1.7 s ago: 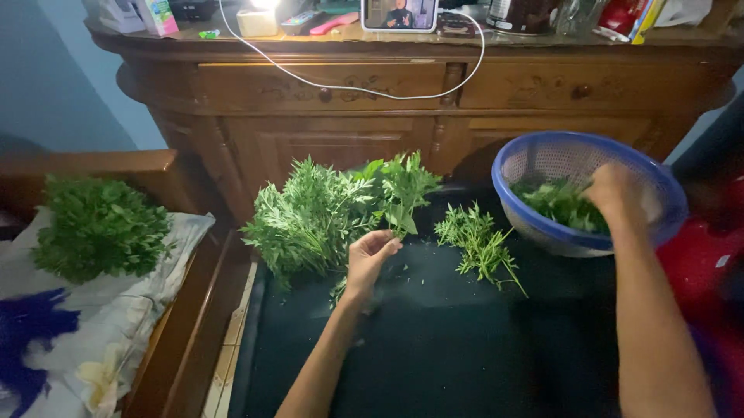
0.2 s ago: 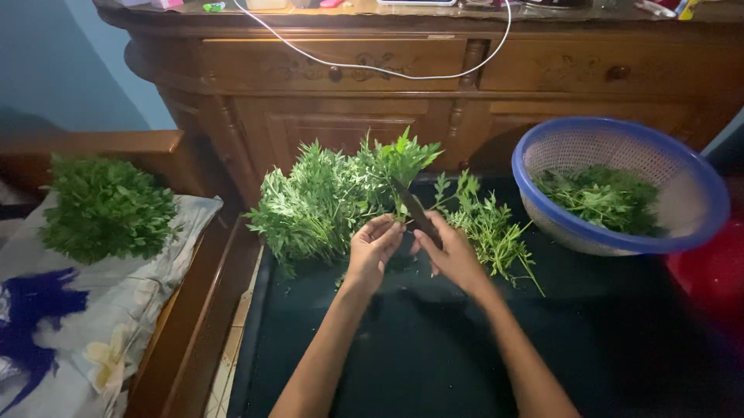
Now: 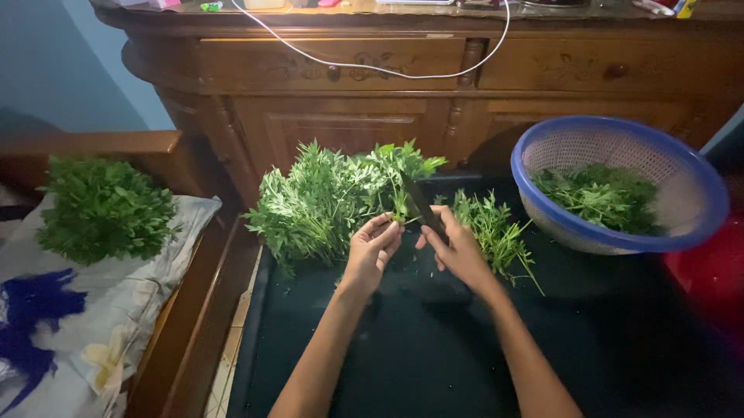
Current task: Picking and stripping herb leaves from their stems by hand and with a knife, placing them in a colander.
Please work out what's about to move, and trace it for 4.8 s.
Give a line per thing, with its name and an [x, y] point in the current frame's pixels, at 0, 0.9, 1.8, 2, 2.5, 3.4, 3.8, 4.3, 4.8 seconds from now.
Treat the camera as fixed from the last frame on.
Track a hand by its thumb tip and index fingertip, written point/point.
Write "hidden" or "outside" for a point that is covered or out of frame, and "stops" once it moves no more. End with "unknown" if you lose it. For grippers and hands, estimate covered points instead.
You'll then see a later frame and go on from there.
kitchen knife with dark handle: [424, 210] hidden [565, 174] hidden hidden [433, 226] [430, 224] stops
leafy green herb sprig: [403, 179] [430, 214] [427, 198] [422, 192] [433, 195] [428, 194] [438, 216] [439, 224] [437, 234]
left hand: [392, 226]/[392, 217] [401, 248]/[407, 234] [401, 237]/[405, 225] [392, 230]/[403, 222] [403, 231]/[408, 222] [396, 225]/[399, 212] [401, 231]/[406, 218] stops
right hand: [425, 231]/[425, 211] [428, 233]/[432, 222] [543, 182]/[570, 160] [465, 203]/[470, 185] [430, 229]/[423, 204] [419, 232]/[414, 212] [425, 232]/[423, 212] [421, 236]/[418, 215] [424, 233]/[426, 219]

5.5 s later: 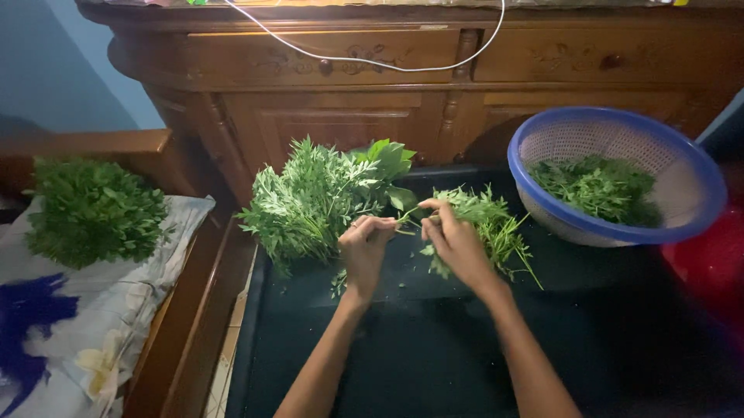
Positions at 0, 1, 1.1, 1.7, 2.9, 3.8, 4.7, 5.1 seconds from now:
kitchen knife with dark handle: hidden [578, 175] [575, 174] [463, 193] [480, 189] [402, 220] [399, 225] [397, 227]
leafy green herb sprig: [442, 214] [616, 163] [620, 185] hidden hidden hidden hidden hidden
short leafy herb sprig: hidden hidden hidden hidden [385, 183] [395, 188] [403, 198] [413, 205]
left hand: [393, 223]/[392, 222] [398, 233]/[401, 222] [401, 233]/[403, 223] [404, 236]/[407, 224] [372, 220]/[373, 208] [385, 226]/[383, 214] [394, 230]/[367, 200] [397, 234]/[360, 189]
right hand: [427, 222]/[427, 204] [565, 152]/[619, 157] [557, 157]/[613, 162] [447, 216]/[449, 207] [460, 199]/[469, 182] [400, 235]/[400, 214] [416, 232]/[419, 222] [408, 243]/[400, 213]

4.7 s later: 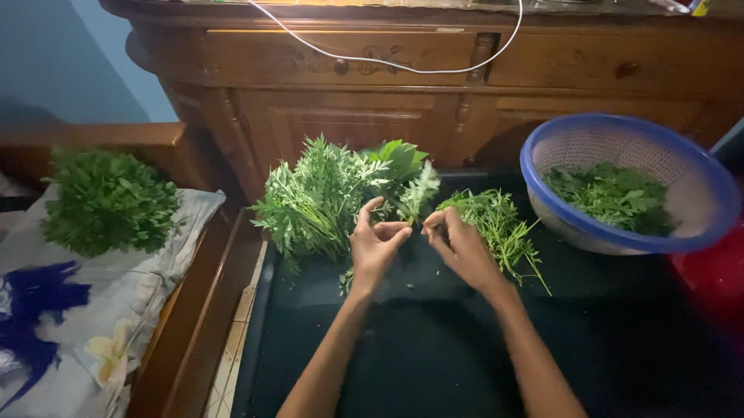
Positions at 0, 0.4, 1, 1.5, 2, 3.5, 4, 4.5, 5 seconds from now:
kitchen knife with dark handle: [414, 224] [412, 226] [495, 199] [572, 174] [442, 222] hidden [437, 213] [478, 205] [463, 206]
short leafy herb sprig: [418, 197] [429, 204] [421, 210] [437, 207] [437, 203] [568, 159] hidden hidden hidden
left hand: [409, 229]/[381, 198] [413, 232]/[377, 186] [409, 232]/[381, 198] [408, 234]/[415, 222] [410, 236]/[417, 224] [412, 238]/[417, 229] [419, 237]/[416, 224] [337, 221]/[323, 224] [330, 239]/[310, 223]
right hand: [431, 232]/[434, 222] [422, 242]/[415, 212] [465, 211]/[467, 201] [550, 181]/[548, 179] [433, 229]/[430, 211] [519, 162]/[526, 154] [424, 229]/[425, 230] [471, 221]/[492, 197] [457, 223]/[470, 197]

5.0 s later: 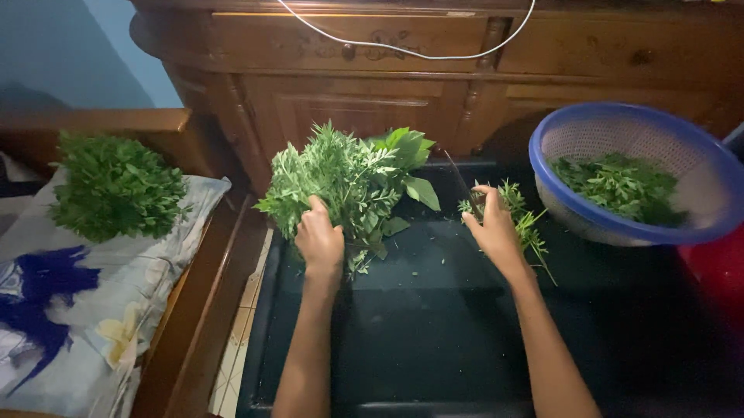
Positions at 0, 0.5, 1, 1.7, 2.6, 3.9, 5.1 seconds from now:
kitchen knife with dark handle: [471, 197] [467, 199] [485, 191] [426, 219] [427, 218] [420, 223] [426, 228]
large feathery herb sprig: [319, 176] [334, 150] [435, 154] [431, 155] [430, 170] [450, 193] [456, 199]
left hand: [336, 228]/[316, 211] [340, 186]/[323, 162] [393, 217]/[392, 207] [404, 217]/[401, 197] [410, 225]/[413, 214] [418, 232]/[420, 226] [423, 228]/[412, 214]
right hand: [464, 214]/[479, 188] [462, 216]/[473, 192] [470, 197]/[471, 189] [428, 228]/[418, 196] [428, 226]/[430, 215] stops

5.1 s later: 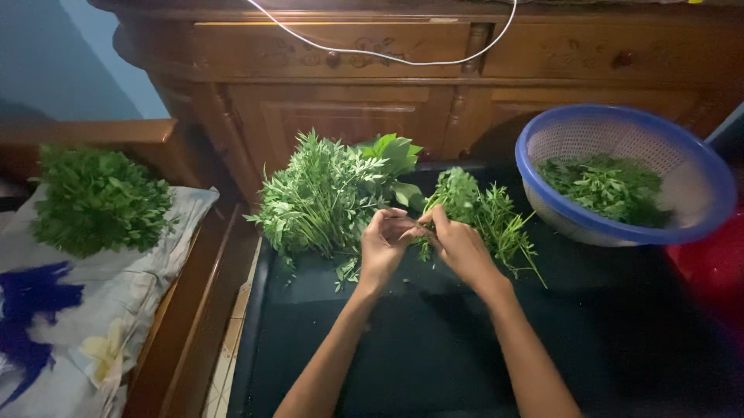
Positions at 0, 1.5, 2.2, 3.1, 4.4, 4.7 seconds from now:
kitchen knife with dark handle: [421, 229] [450, 210] [437, 221] [432, 218] [480, 181] [457, 213]
large feathery herb sprig: [450, 199] [456, 197] [462, 197] [450, 197] [599, 196] [599, 196]
left hand: [417, 229]/[406, 215] [408, 225]/[409, 212] [415, 227]/[416, 219] [411, 224]/[418, 218] [403, 233]/[403, 226] [399, 232]/[401, 225]
right hand: [424, 231]/[428, 217] [441, 214]/[440, 200] [428, 227]/[424, 208] [427, 223]/[425, 213] [470, 200]/[474, 196] [443, 229]/[454, 229]

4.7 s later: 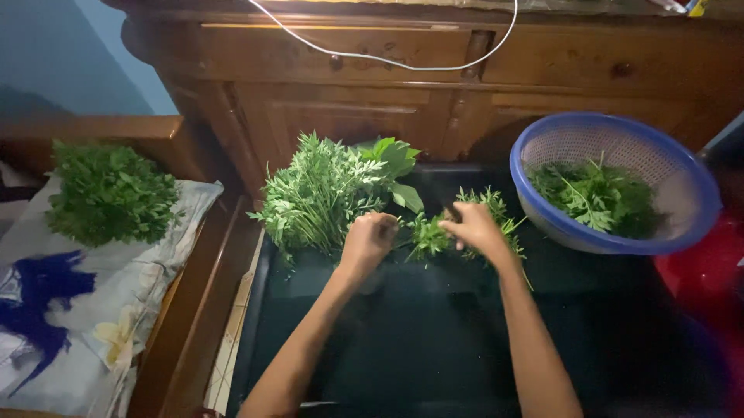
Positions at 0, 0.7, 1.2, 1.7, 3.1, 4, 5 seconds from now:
kitchen knife with dark handle: [452, 212] [543, 162] [449, 198] [428, 225] [424, 232] [442, 204] [464, 212]
small green herb sprig: [425, 236] [421, 239] [411, 204] [412, 204] [439, 221] hidden hidden
left hand: [395, 230]/[397, 223] [382, 253]/[386, 247] [397, 237]/[400, 224] [402, 243]/[404, 232] [401, 245]/[402, 235] [405, 242]/[404, 236] [332, 226]/[324, 230]
right hand: [439, 228]/[449, 228] [518, 183]/[534, 176] [443, 210]/[444, 196] [420, 231]/[419, 213] [419, 240]/[416, 224] [438, 220]/[442, 218] [455, 228]/[472, 202]

